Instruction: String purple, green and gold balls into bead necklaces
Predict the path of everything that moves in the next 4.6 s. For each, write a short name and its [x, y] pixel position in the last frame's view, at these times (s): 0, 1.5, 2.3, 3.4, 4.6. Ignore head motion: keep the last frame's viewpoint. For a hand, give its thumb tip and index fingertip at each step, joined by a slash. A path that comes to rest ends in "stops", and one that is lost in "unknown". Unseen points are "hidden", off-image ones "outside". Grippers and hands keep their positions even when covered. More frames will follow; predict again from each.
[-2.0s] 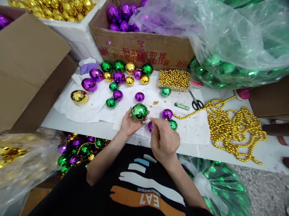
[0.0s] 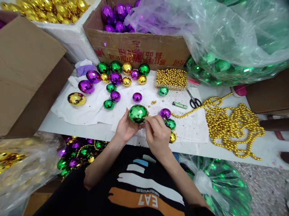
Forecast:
long metal needle: hidden [162, 109] [152, 114] [149, 102] [159, 113]
large green faceted ball: [138, 114] [164, 118] [165, 120] [155, 117] [151, 118]
large gold faceted ball: [77, 100] [77, 100] [77, 100] [77, 100] [128, 104]
strand of colored balls and gold beads: [170, 125] [158, 130] [157, 131] [155, 133] [151, 132]
small gold bead: hidden [148, 104] [138, 104] [143, 104] hidden
left hand: [129, 108]/[140, 108] [148, 106]/[150, 105] [138, 104]/[138, 101] [143, 96]/[145, 99] [136, 111]/[126, 98]
right hand: [148, 122]/[144, 120] [168, 117]/[165, 117] [167, 124]/[164, 124] [165, 108]/[166, 107] [185, 111]/[188, 113]

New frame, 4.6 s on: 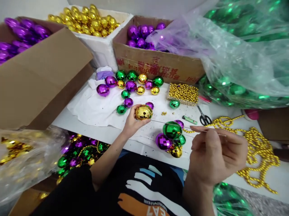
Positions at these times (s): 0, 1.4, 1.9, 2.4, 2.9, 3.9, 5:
long metal needle: [181, 127] hidden hidden hidden [176, 133] [171, 135] [159, 130]
large gold faceted ball: [144, 112] [153, 122] [146, 122] stops
strand of colored balls and gold beads: [171, 145] hidden hidden hidden [179, 151] [177, 146] [185, 139]
left hand: [150, 120]/[141, 106] [145, 115]/[153, 114] [138, 115]/[147, 116] stops

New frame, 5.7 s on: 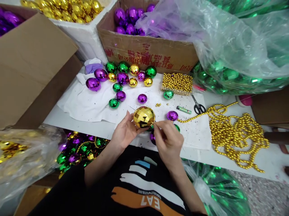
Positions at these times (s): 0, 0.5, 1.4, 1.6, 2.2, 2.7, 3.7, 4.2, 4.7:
long metal needle: [144, 105] [141, 81] outside [234, 73] [204, 79] [163, 106] [158, 114] [156, 99] [155, 98]
large gold faceted ball: [144, 118] [151, 117] [149, 119] [146, 118] [159, 126] stops
strand of colored balls and gold beads: [173, 123] [166, 140] [178, 140] [178, 141] [172, 142] stops
small gold bead: hidden hidden hidden hidden [159, 104] [151, 100] [144, 103] [151, 102] [159, 102]
left hand: [131, 111]/[140, 110] [144, 77]/[162, 86] [158, 124]/[157, 118] [155, 115]/[152, 115] [158, 106]/[159, 105] [151, 99]/[151, 100] [143, 102]/[142, 100] [163, 104]/[160, 105] [160, 98]/[158, 99]
right hand: [155, 126]/[152, 127] [163, 116]/[159, 107] [221, 97]/[219, 103] [205, 98]/[204, 102] [190, 108]/[190, 109] [178, 120]/[173, 118] [173, 127]/[169, 125] [162, 110]/[161, 106] [176, 109]/[174, 109]

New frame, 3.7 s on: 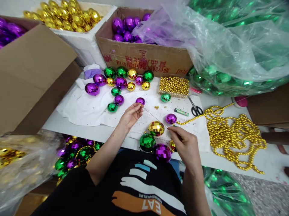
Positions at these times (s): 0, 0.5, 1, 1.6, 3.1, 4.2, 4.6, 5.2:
long metal needle: [155, 118] [153, 103] [152, 102] hidden [158, 122] [148, 122] stops
large gold faceted ball: [156, 128] [156, 128] [156, 128] [156, 128] [158, 123] [156, 119] [155, 120] [150, 120]
large green faceted ball: [148, 76] [148, 76] [148, 76] [150, 74] [139, 117] stops
strand of colored balls and gold beads: [169, 146] [169, 146] [169, 146] [169, 146] [167, 145] [176, 135] stops
small gold bead: [142, 106] [148, 106] [156, 106] hidden hidden hidden hidden hidden
left hand: [140, 106]/[139, 104] [159, 108]/[156, 109] [156, 102]/[155, 103] [152, 80]/[154, 73] [144, 122]/[137, 110] [144, 121]/[137, 109] [144, 121]/[137, 110] [129, 111]/[134, 110]
right hand: [170, 130]/[166, 128] [159, 114]/[158, 110] [172, 112]/[171, 112] [187, 107]/[186, 110] [169, 124]/[168, 120] [151, 126]/[149, 123] [149, 129]/[147, 126] [152, 127]/[149, 124]

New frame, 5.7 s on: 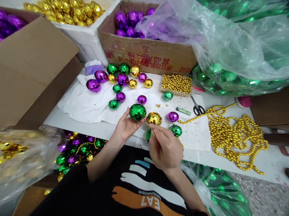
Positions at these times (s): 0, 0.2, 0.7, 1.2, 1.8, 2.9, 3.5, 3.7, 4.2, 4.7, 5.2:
long metal needle: [147, 122] [148, 123] [150, 121] [140, 113] [129, 105] [205, 15] [208, 66] [215, 66] [209, 68] [176, 84] [158, 108]
large green faceted ball: [149, 135] [149, 135] hidden hidden [154, 136] [150, 146] stops
large gold faceted ball: [154, 119] [154, 120] [155, 118] [155, 117] hidden [136, 134] stops
large green faceted ball: [138, 112] [138, 112] [140, 113] [140, 114] [153, 115] [141, 119] [142, 122] [142, 120] stops
strand of colored balls and gold beads: [176, 133] [177, 133] [179, 133] [179, 137] [168, 151] [174, 169] [169, 148] [178, 142] stops
small gold bead: hidden hidden hidden hidden hidden hidden hidden hidden hidden [157, 102] [147, 96]
left hand: [130, 107]/[139, 110] [130, 106]/[139, 110] [131, 108]/[140, 111] [131, 110]/[142, 111] [132, 103]/[140, 104] [150, 121]/[151, 115] [150, 123]/[146, 119] [150, 122]/[146, 118] [157, 105]/[159, 108] [160, 103]/[161, 103] [145, 96]/[148, 93]
right hand: [152, 132]/[150, 130] [151, 133]/[148, 131] [151, 127]/[150, 125] [148, 124]/[146, 121] [164, 120]/[160, 118] [174, 87]/[173, 92] [181, 97]/[182, 100] [192, 97]/[193, 100] [190, 99]/[191, 102] [178, 107]/[178, 109] [172, 123]/[170, 123]

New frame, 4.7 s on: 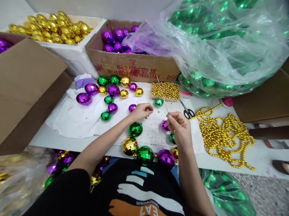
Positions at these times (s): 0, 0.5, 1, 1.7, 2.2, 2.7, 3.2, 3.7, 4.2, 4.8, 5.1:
long metal needle: [163, 94] [149, 117] [149, 119] [148, 120] [148, 105] [155, 111] [144, 115] [151, 118] [147, 130] [141, 131] [139, 132]
large purple faceted ball: [113, 91] [113, 91] [113, 91] [113, 91] [113, 91] [113, 91] [114, 89] [128, 109] [127, 117] stops
small gold bead: [148, 111] [138, 106] [137, 108] [137, 110] [139, 116] [143, 123] [148, 133] [148, 133] [148, 133] hidden hidden
left hand: [152, 112]/[153, 112] [136, 106]/[138, 103] [136, 107]/[138, 105] [138, 108]/[139, 107] [151, 105]/[154, 107] [141, 109]/[143, 107] [119, 93]/[111, 85] [122, 104]/[129, 104] [120, 114]/[129, 113] stops
right hand: [167, 115]/[167, 117] [164, 131]/[162, 131] [163, 132]/[161, 132] [160, 130]/[157, 131] [155, 116]/[153, 117] [167, 113]/[169, 115] [165, 118]/[166, 122] [176, 127]/[176, 133] [162, 139]/[162, 143] [152, 141]/[150, 144] [148, 140]/[147, 147]

